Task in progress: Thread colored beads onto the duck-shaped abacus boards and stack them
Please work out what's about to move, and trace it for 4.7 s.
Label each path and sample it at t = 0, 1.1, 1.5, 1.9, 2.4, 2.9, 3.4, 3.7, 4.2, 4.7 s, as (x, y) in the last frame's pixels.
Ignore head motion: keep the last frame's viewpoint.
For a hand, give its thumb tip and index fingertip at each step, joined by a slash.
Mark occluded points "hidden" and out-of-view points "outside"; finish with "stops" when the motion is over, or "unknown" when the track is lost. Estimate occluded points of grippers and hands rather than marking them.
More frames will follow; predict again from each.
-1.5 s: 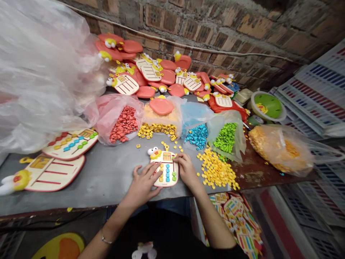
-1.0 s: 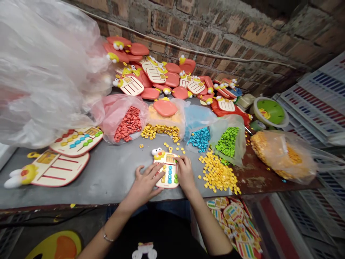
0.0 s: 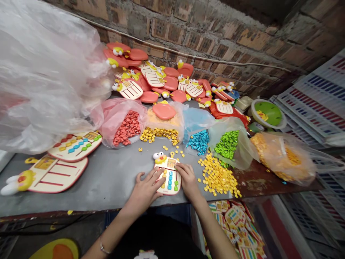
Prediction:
left hand: (162, 190)/(165, 179) (171, 191)/(166, 181) (170, 192)/(167, 181) (170, 192)/(167, 181) (170, 190)/(167, 180) (170, 190)/(167, 181) (170, 193)/(167, 182) stops
right hand: (179, 173)/(172, 168) (171, 197)/(174, 166) (170, 191)/(175, 169) (172, 194)/(175, 172) (173, 196)/(175, 176) (173, 196)/(176, 180) (183, 156)/(184, 157) (186, 156)/(182, 157) (180, 162)/(178, 164) (174, 165)/(177, 164)

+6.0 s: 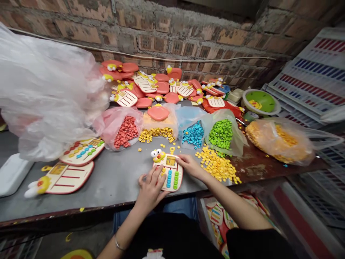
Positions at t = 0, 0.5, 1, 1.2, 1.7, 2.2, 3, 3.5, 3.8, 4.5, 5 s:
duck-shaped abacus board with red back: (158, 113) (158, 113) (158, 113) (157, 114) (160, 110) (168, 168) (168, 171) stops
left hand: (170, 190)/(167, 177) (162, 188)/(165, 180) (162, 186)/(164, 180) (161, 186)/(163, 181) (159, 186)/(163, 181) (157, 183)/(153, 170) (162, 186)/(158, 174) (164, 183)/(157, 163) (165, 183)/(157, 164) (166, 186)/(156, 164) (167, 187)/(158, 166)

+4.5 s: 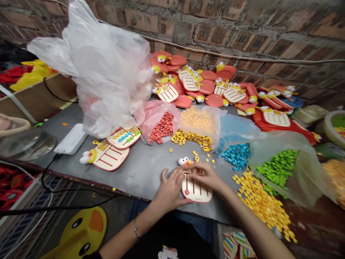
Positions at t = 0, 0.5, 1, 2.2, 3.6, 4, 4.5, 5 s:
right hand: (186, 174)/(184, 168) (163, 141)/(160, 141) (206, 167)/(202, 168) (161, 139)/(159, 138) (187, 175)/(186, 177) (175, 150)/(173, 149) (180, 146)/(175, 146) (206, 170)/(203, 170)

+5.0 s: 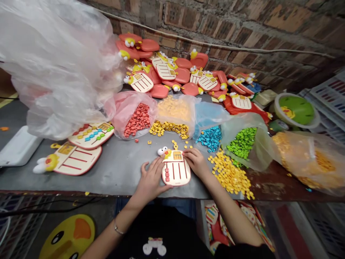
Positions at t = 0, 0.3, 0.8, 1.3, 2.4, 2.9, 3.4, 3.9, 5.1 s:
right hand: (184, 156)/(181, 157) (185, 161)/(183, 158) (167, 163)/(164, 160) (152, 142)/(150, 144) (185, 163)/(182, 164) (177, 174)/(177, 174) (176, 137)/(173, 136) (182, 145)/(180, 146) (184, 157)/(181, 154)

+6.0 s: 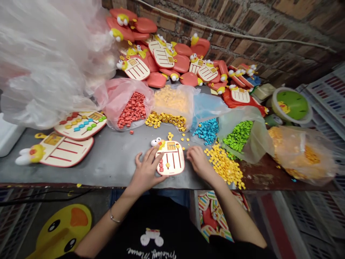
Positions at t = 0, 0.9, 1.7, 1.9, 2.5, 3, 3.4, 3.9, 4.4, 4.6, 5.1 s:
left hand: (165, 173)/(164, 153) (167, 173)/(164, 154) (167, 175)/(164, 154) (167, 175)/(167, 156) (166, 175)/(168, 162) stops
right hand: (188, 155)/(186, 158) (179, 151)/(174, 150) (165, 162)/(166, 164) (165, 143)/(165, 145) (162, 128)/(160, 126) (150, 126)/(148, 126) (147, 128)/(145, 128) (157, 127)/(154, 130) (154, 134)/(151, 135) (161, 131)/(158, 132) (178, 146)/(175, 147)

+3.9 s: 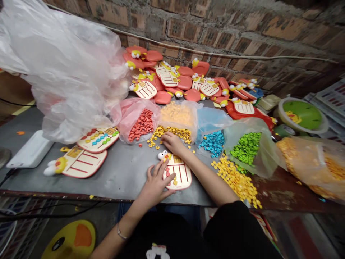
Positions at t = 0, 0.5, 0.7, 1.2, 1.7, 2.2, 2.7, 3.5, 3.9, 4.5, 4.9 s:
left hand: (173, 190)/(175, 174) (174, 190)/(175, 175) (174, 190)/(175, 175) (175, 190)/(174, 175) (173, 189)/(173, 177) (173, 190)/(173, 169) (174, 190)/(173, 167) (177, 191)/(175, 168) (175, 191)/(174, 171) stops
right hand: (164, 141)/(161, 143) (161, 147)/(158, 148) (167, 144)/(165, 145) (184, 159)/(181, 160) (182, 166)/(177, 164) (172, 171)/(170, 170) (153, 149)/(152, 146) (184, 160)/(183, 163) (176, 166)/(173, 161) (199, 148)/(196, 148) (189, 159)/(186, 159)

